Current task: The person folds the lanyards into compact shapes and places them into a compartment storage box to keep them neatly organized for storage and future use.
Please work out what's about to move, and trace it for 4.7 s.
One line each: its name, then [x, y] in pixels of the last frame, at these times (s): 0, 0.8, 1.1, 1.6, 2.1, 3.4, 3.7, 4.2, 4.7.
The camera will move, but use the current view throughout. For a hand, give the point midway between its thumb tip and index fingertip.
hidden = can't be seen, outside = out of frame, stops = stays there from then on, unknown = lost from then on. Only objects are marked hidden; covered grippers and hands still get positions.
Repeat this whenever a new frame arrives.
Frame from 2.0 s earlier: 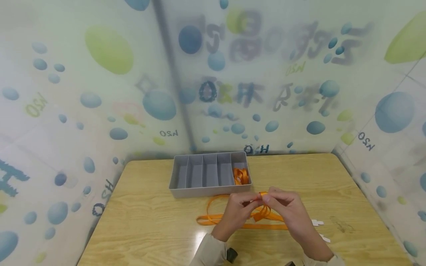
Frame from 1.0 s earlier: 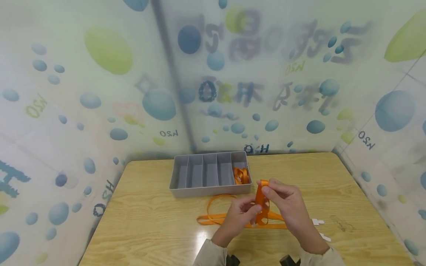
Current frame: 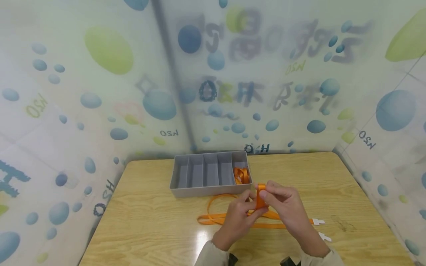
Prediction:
orange lanyard with white clip: [262, 198] [249, 196] [246, 194] [244, 192] [244, 191] [247, 194] [247, 195] [246, 196] [244, 198]
left hand: [264, 209] [240, 188] [239, 184] [239, 180] [241, 181] [248, 186] stops
right hand: [255, 189] [252, 207] [252, 211] [251, 208] [251, 200] [245, 196] [239, 203] [235, 206] [234, 208]

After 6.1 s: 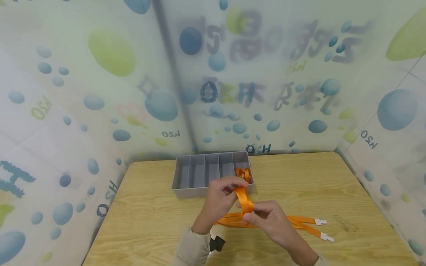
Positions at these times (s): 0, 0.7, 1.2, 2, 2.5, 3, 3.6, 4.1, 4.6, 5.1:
orange lanyard with white clip: [245, 200] [252, 203] [253, 201] [250, 199] [248, 198] [244, 194] stops
left hand: [242, 188] [246, 199] [249, 199] [250, 205] [249, 203] [244, 198] [244, 197] [246, 198] [245, 198] [243, 195]
right hand: [238, 210] [245, 206] [248, 201] [244, 201] [247, 203] [245, 203] [244, 200] [246, 196] stops

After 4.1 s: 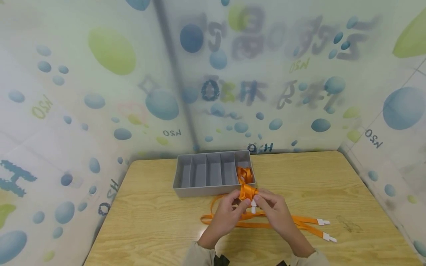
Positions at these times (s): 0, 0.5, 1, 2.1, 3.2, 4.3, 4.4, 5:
orange lanyard with white clip: [248, 194] [247, 194] [246, 191] [227, 173] [231, 169] stops
left hand: [248, 198] [247, 198] [244, 195] [226, 176] [224, 173] [227, 176] [229, 180] [237, 195]
right hand: [248, 197] [248, 198] [247, 197] [249, 184] [248, 182] [256, 185] [258, 187] [266, 203]

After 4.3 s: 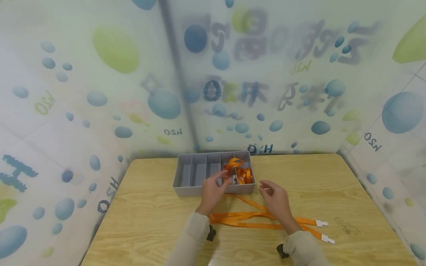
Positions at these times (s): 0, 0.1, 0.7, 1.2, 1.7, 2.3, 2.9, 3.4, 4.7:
left hand: [227, 176] [229, 180] [237, 195] [240, 202] [241, 206] [239, 208] [239, 213] [238, 213] [247, 205]
right hand: [256, 185] [258, 187] [266, 203] [271, 211] [271, 215] [271, 215] [271, 214] [271, 214] [263, 204]

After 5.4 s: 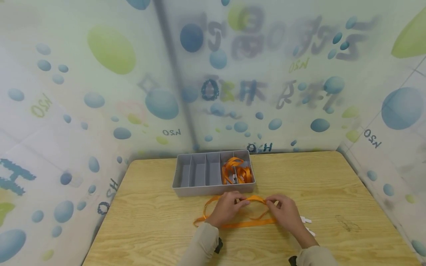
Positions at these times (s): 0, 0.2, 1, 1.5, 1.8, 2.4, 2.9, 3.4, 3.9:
left hand: [247, 204] [245, 204] [244, 206] [243, 213] [243, 222] [242, 228] [242, 224] [242, 217] [243, 213]
right hand: [262, 203] [261, 204] [258, 204] [259, 209] [260, 210] [261, 212] [259, 213] [254, 217] [252, 207]

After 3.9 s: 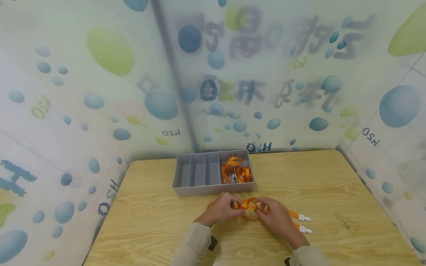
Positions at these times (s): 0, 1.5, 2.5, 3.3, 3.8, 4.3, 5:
orange lanyard with white clip: [250, 202] [249, 198] [249, 206] [252, 204] [252, 202] [250, 203] [255, 210]
orange lanyard with white clip: [250, 216] [200, 218] stops
left hand: [242, 212] [243, 203] [247, 206] [246, 199] [247, 205] [247, 199] [257, 216]
right hand: [251, 206] [250, 193] [248, 192] [249, 190] [247, 190] [247, 188] [241, 195]

